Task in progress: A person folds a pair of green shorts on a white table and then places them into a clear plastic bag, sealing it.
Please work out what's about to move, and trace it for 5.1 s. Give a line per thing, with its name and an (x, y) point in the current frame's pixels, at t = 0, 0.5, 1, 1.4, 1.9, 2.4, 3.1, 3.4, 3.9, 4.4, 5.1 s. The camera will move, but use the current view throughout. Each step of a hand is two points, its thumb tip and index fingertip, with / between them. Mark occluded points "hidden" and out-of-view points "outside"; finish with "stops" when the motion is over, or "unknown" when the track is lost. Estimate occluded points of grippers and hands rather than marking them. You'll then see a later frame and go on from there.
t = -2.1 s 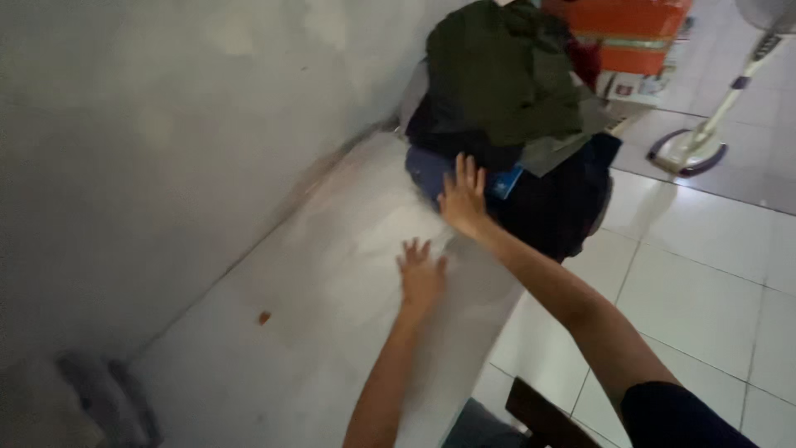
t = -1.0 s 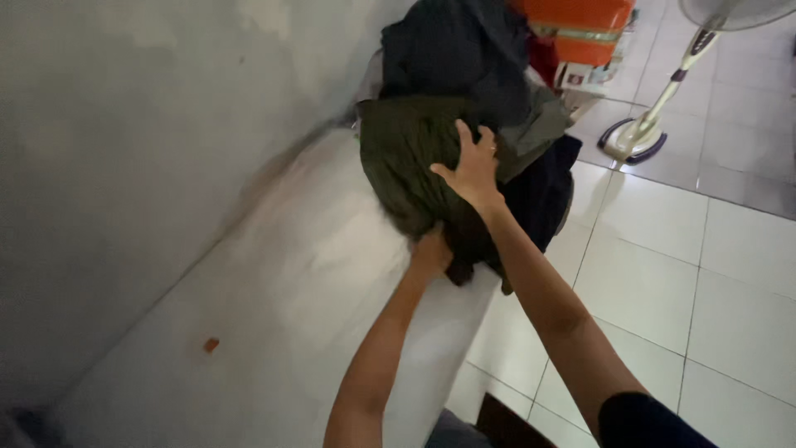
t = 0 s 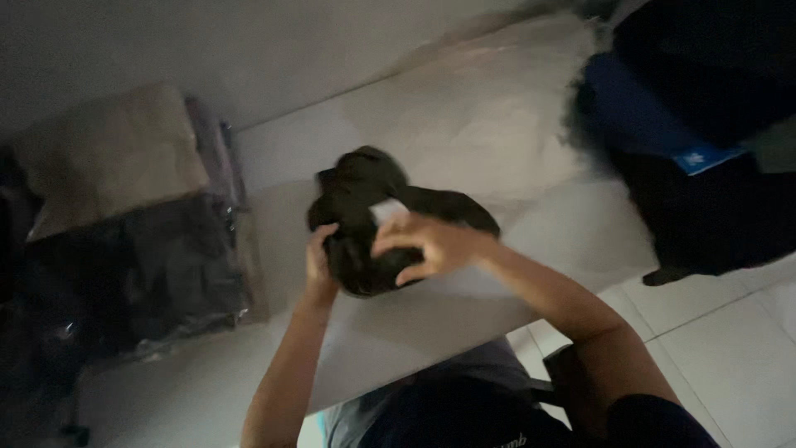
dark green shorts: (379, 221) (375, 264) (383, 233) (380, 235) (376, 226) (390, 226) (383, 191) (383, 248) (388, 230) (398, 255) (406, 259)
left hand: (335, 224)/(349, 221) (282, 283)/(299, 281) (327, 285)/(292, 270) (310, 274)/(297, 268) (259, 238)/(239, 244) (336, 280)/(292, 227) (302, 262)/(285, 245) (270, 255)/(273, 238) (226, 240)/(188, 214) (299, 273)/(295, 282) (291, 238)/(282, 240)
right hand: (394, 284)/(370, 252) (441, 215)/(416, 206) (443, 170)/(465, 154) (447, 178)/(460, 173) (475, 129)/(470, 126) (452, 274)/(464, 264) (449, 209)/(461, 188) (504, 218)/(491, 210) (506, 231)/(515, 220) (427, 169)/(439, 148) (452, 161)/(474, 161)

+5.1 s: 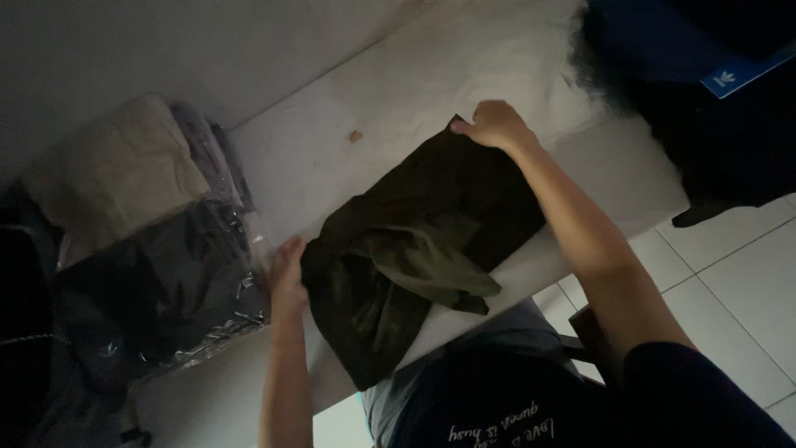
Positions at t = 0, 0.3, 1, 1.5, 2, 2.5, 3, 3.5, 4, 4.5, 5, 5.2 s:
dark green shorts: (417, 243) (408, 233) (413, 223) (417, 227) (410, 228) (410, 226) (409, 225) (407, 227) (404, 224) (408, 224) (403, 233) (405, 231)
left hand: (301, 236)/(294, 239) (279, 231)/(267, 227) (307, 205)/(305, 208) (324, 195)/(314, 203) (318, 200)/(308, 198) (316, 197)/(305, 199) (317, 195)/(316, 194) (324, 201)/(314, 191) (322, 200)/(313, 189) (323, 199)/(305, 187) (329, 239)/(332, 227) (342, 245)/(337, 236)
right hand: (451, 130)/(476, 125) (465, 111)/(472, 110) (443, 124)/(448, 92) (448, 128)/(450, 118) (435, 131)/(439, 119) (451, 108)/(457, 106) (452, 107)/(449, 107) (454, 128)/(453, 120) (416, 176)/(413, 158) (441, 194)/(425, 171) (457, 285)/(412, 224) (427, 266)/(435, 260)

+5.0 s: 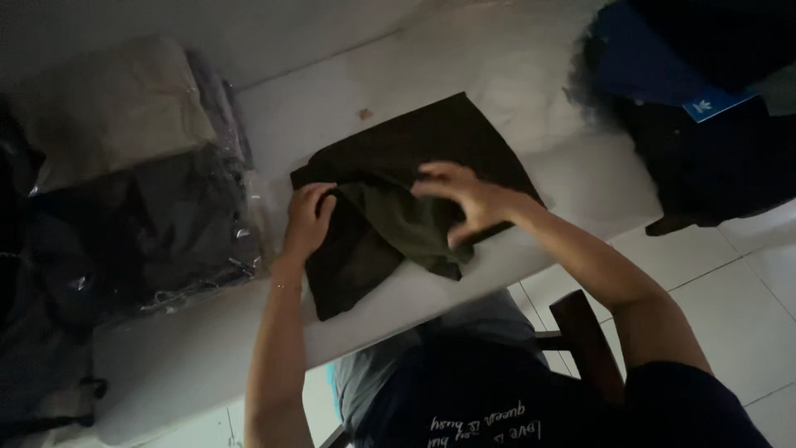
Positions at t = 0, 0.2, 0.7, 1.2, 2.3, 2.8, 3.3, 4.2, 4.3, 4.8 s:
dark green shorts: (405, 199) (406, 200) (403, 194) (405, 184) (412, 181) (410, 179) (407, 194) (412, 188) stops
left hand: (331, 196)/(334, 187) (342, 205)/(336, 199) (354, 263)/(336, 188) (334, 236)/(334, 219) (340, 220)/(299, 221) (310, 229)/(291, 229) (310, 296)/(302, 274) (363, 293)/(365, 281) (346, 284)/(351, 280) (346, 285)/(348, 282)
right hand: (452, 253)/(416, 190) (422, 236)/(430, 231) (442, 145)/(457, 131) (367, 238)/(374, 236) (384, 271)/(384, 265) (390, 253)/(391, 237) (425, 251)/(428, 246) (528, 203)/(521, 196) (530, 200)/(526, 198) (544, 219)/(538, 220)

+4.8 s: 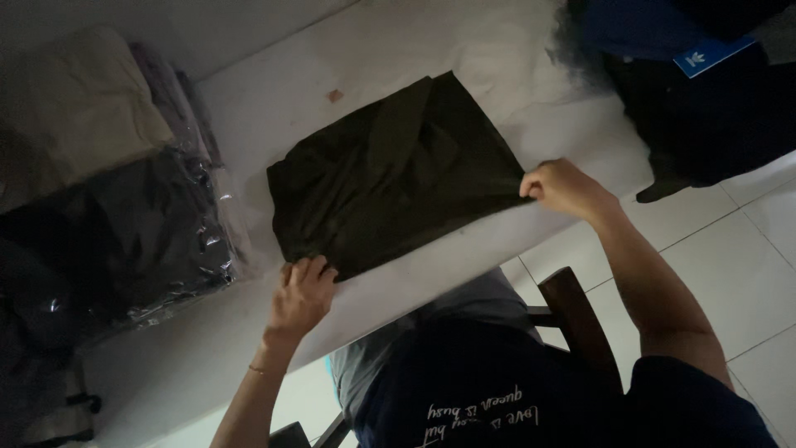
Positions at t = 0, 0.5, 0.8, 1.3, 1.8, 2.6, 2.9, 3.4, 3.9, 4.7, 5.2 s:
left hand: (331, 281)/(332, 278) (324, 194)/(320, 180) (322, 195)/(311, 182) (286, 187)/(256, 196) (247, 158)/(244, 167) (314, 142)/(320, 134) (319, 146)/(320, 142) (310, 143)/(311, 143) (308, 143)/(310, 142) (285, 154)/(279, 150) (296, 142)/(288, 151)
right hand: (530, 195)/(524, 197) (412, 101)/(435, 80) (507, 172)/(513, 162) (461, 199)/(485, 193) (477, 56)/(476, 53) (446, 124)/(465, 109) (452, 97)/(454, 99) (465, 134)/(484, 146) (474, 183)/(469, 147) (426, 95)/(448, 85) (425, 81)/(437, 74)

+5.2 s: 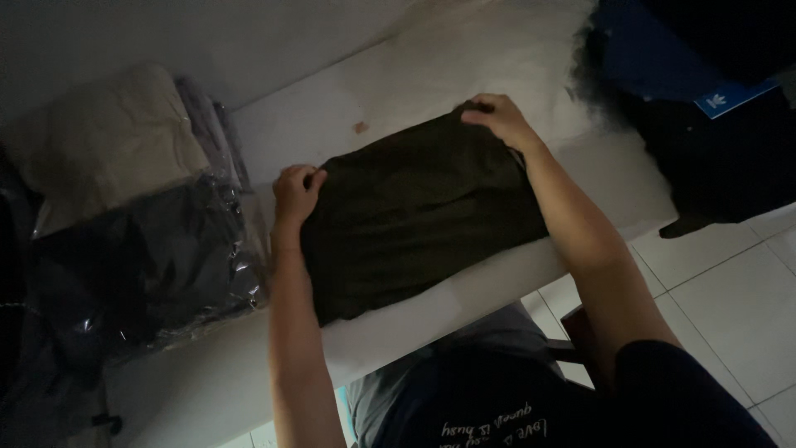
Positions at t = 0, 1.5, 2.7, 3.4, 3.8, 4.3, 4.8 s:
left hand: (325, 169)/(317, 177) (390, 197)/(381, 180) (435, 155)/(427, 140) (435, 108)/(438, 123) (443, 106)/(447, 115) (428, 164)/(417, 141) (364, 184)/(343, 166)
right hand: (453, 115)/(464, 108) (481, 130)/(492, 122) (467, 170)/(459, 145) (494, 202)/(500, 184) (515, 241)/(517, 222) (464, 193)/(461, 166) (443, 154)/(450, 130)

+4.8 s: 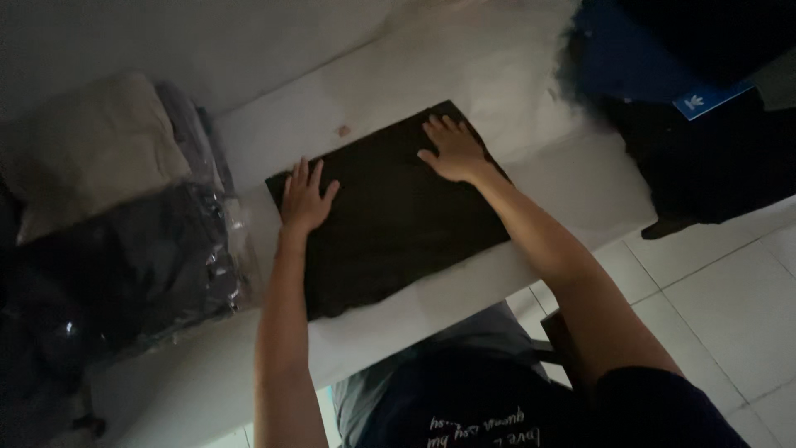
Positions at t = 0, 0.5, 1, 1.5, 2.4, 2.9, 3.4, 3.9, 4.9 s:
dark green shorts: (388, 209) (388, 203) (386, 202) (397, 206) (390, 208) (391, 204) (400, 201) (405, 213) (393, 222)
left hand: (339, 182)/(319, 165) (347, 312)/(346, 290) (315, 317)/(321, 316) (369, 232)/(356, 201) (411, 291)/(395, 238) (398, 254)/(386, 225) (374, 149)/(361, 131) (340, 179)/(335, 187) (305, 246)/(285, 232)
right hand: (418, 152)/(426, 127) (452, 187)/(455, 154) (455, 186)/(460, 149) (380, 238)/(370, 201) (513, 236)/(508, 227) (499, 242)/(487, 230) (433, 266)/(433, 266) (478, 239)/(472, 233) (434, 175)/(426, 157)

